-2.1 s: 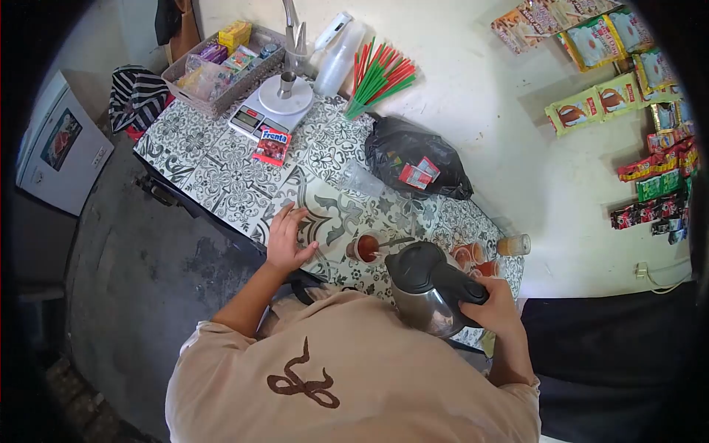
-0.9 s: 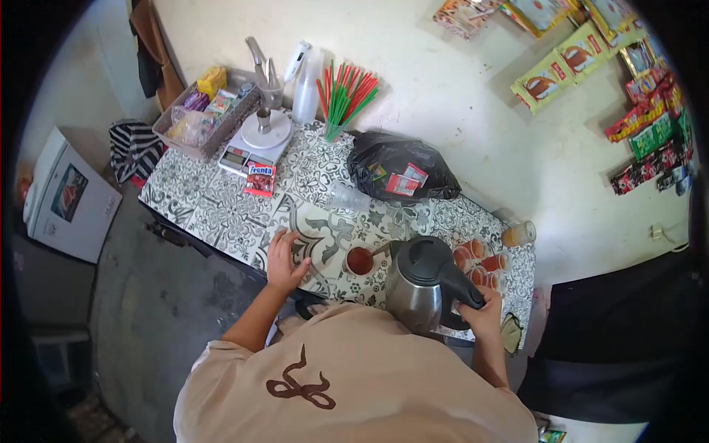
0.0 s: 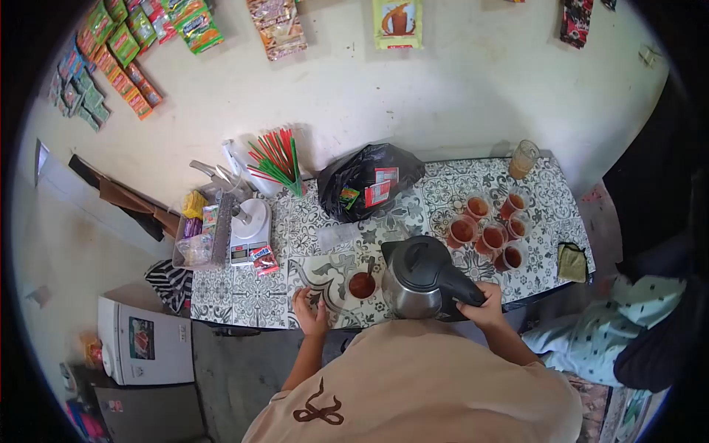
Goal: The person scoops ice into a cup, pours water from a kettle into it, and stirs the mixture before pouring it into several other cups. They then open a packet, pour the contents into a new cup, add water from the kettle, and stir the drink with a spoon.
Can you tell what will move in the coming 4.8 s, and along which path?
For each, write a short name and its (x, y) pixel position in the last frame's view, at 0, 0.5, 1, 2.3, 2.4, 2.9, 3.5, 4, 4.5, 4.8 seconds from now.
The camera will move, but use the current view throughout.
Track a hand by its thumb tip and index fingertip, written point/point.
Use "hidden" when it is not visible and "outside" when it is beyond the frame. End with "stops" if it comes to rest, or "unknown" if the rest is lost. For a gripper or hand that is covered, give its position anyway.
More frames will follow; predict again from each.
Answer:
steel electric kettle with black handle: (421, 278) (424, 266) (419, 263) (419, 279) (419, 279) (416, 266) (415, 280) (404, 263) (409, 264) (409, 264)
plastic cup of reddish-brown drink: (361, 286) (361, 286) (361, 286) (361, 286) (361, 286) (361, 286) (357, 286) (320, 274) (418, 307) (463, 351)
metal spoon: (370, 267) (370, 267) (370, 267) (370, 267) (370, 267) (370, 267) (366, 268) (325, 243) (431, 313) (504, 356)
right hand: (458, 305)/(462, 299) (458, 296)/(460, 291) (451, 290)/(455, 286) (455, 305)/(458, 300) (455, 305)/(457, 302) (450, 298)/(452, 292) (449, 312)/(453, 310) (434, 295)/(438, 285) (436, 349)/(475, 297) (441, 377)/(490, 322)

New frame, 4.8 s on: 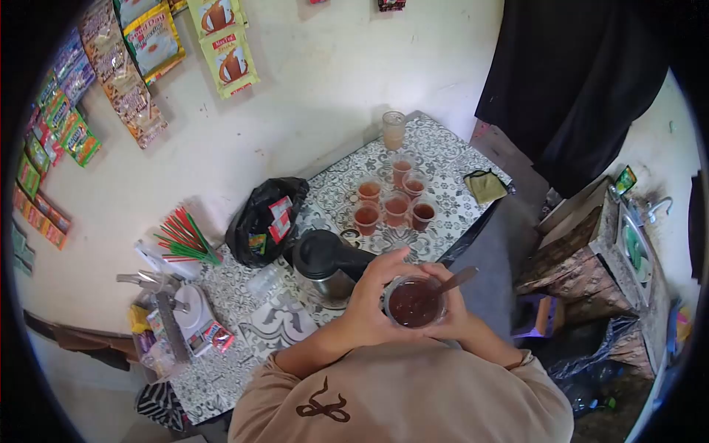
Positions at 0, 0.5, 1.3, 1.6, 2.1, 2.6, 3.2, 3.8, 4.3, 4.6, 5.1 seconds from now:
plastic cup of reddish-brown drink: (413, 302) (529, 284) (481, 199) (440, 169) (429, 165) stops
metal spoon: (452, 282) (551, 267) (491, 186) (452, 160) (440, 156) (439, 157) (441, 153) (442, 152) hidden hidden hidden
plastic cup of dark red drink: (413, 186) (413, 186) (413, 186) (413, 186) (413, 186) (413, 186) (416, 181) (399, 186) stops
left hand: (425, 332)/(402, 248) (536, 306)/(531, 248) (429, 244)/(413, 235) (418, 229)/(406, 223) (418, 216)/(413, 209) (426, 183)/(410, 170) (434, 180)/(407, 174) (414, 190)/(390, 175) (437, 195)/(416, 161) (449, 215)/(434, 180) (439, 210)/(429, 184)
right hand: (412, 336)/(421, 266) (528, 304)/(534, 258) (478, 211)/(481, 185) (438, 179)/(441, 158) (426, 177)/(428, 156) (438, 177)/(435, 150) (447, 174)/(440, 146) (445, 154)/(441, 143) (446, 150)/(442, 148) (444, 150)/(440, 150) (442, 153)/(437, 150)

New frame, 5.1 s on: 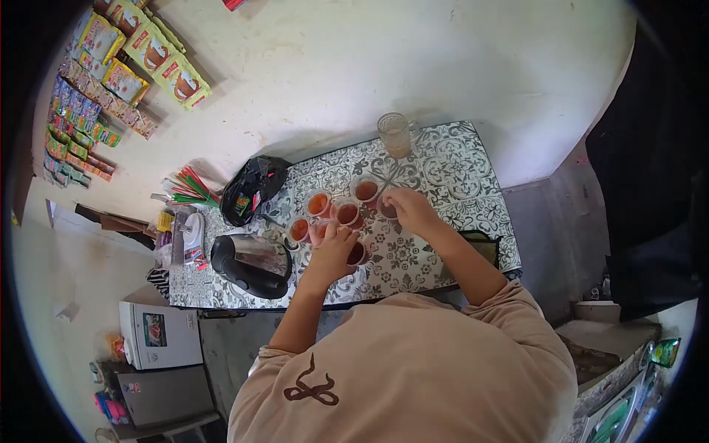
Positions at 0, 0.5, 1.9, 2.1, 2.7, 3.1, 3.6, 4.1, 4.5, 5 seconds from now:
metal spoon: hidden (402, 208) (404, 238) (399, 237) (387, 234) (358, 218) (374, 276) (386, 318) (454, 397) (325, 436)
plastic cup of dark brown drink: (354, 253) (365, 240) (372, 232) stops
left hand: (353, 267)/(357, 235) (368, 253)/(365, 220) (326, 237)/(310, 217) (301, 244)/(286, 227) (298, 253)/(284, 236) (299, 252)/(286, 236) (312, 267)/(305, 250) (288, 346)/(286, 336) (305, 405)/(310, 402) (251, 416)/(249, 415)
right hand: (395, 203)/(387, 199) (411, 211)/(405, 207) (422, 262)/(418, 262) (422, 265)/(416, 266) (419, 266)/(413, 265) (433, 244)/(430, 249) (399, 226)/(387, 226) (476, 291)/(478, 280) (507, 379)/(507, 372) (404, 418)/(401, 410)

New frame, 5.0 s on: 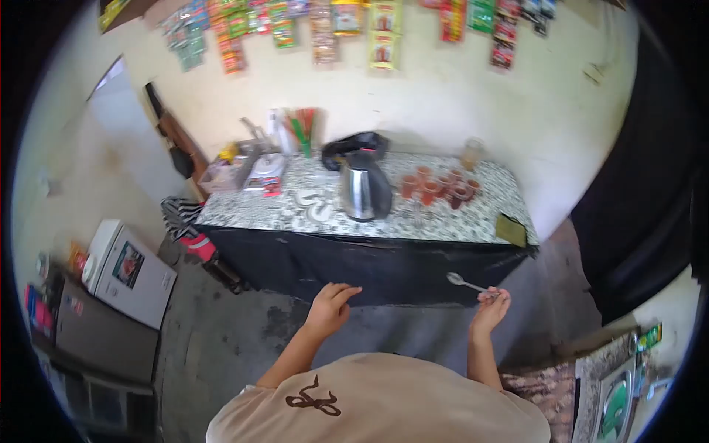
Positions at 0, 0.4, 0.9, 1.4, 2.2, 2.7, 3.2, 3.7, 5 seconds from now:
metal spoon: (468, 284) (271, 270) (245, 214) (268, 174) (251, 162) (251, 162) (251, 162) hidden hidden
stack of clear plastic cups: hidden (326, 178) (326, 178) (326, 178) (301, 173) (243, 170) (251, 178) (243, 163) (283, 168)
left hand: (343, 304)/(358, 289) (225, 340)/(228, 325) (209, 312)/(210, 299) (218, 225)/(223, 216) (233, 184)/(237, 177) (226, 176)/(227, 170) (237, 178)/(237, 174) (232, 164)/(232, 160) (283, 188)/(282, 165)
right hand: (505, 294)/(500, 289) (331, 267)/(327, 266) (275, 236)/(273, 232) (278, 212)/(274, 204) (295, 178)/(297, 161) (239, 179)/(242, 156) (247, 190)/(256, 170) (290, 208)/(306, 199) (296, 197)/(297, 197)

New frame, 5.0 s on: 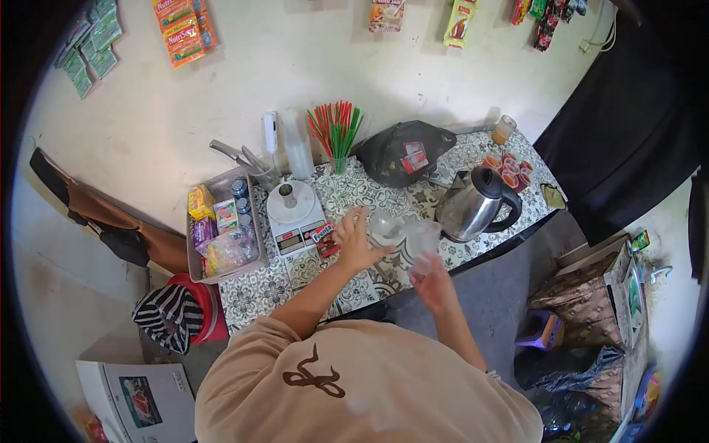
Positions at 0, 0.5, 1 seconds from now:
empty clear plastic cup: (422, 244) (298, 284) (271, 311)
left hand: (391, 248)/(367, 210) (316, 295)/(295, 272) (290, 318)/(261, 302)
right hand: (439, 258)/(425, 253) (337, 258)/(345, 234) (326, 236)/(328, 234)

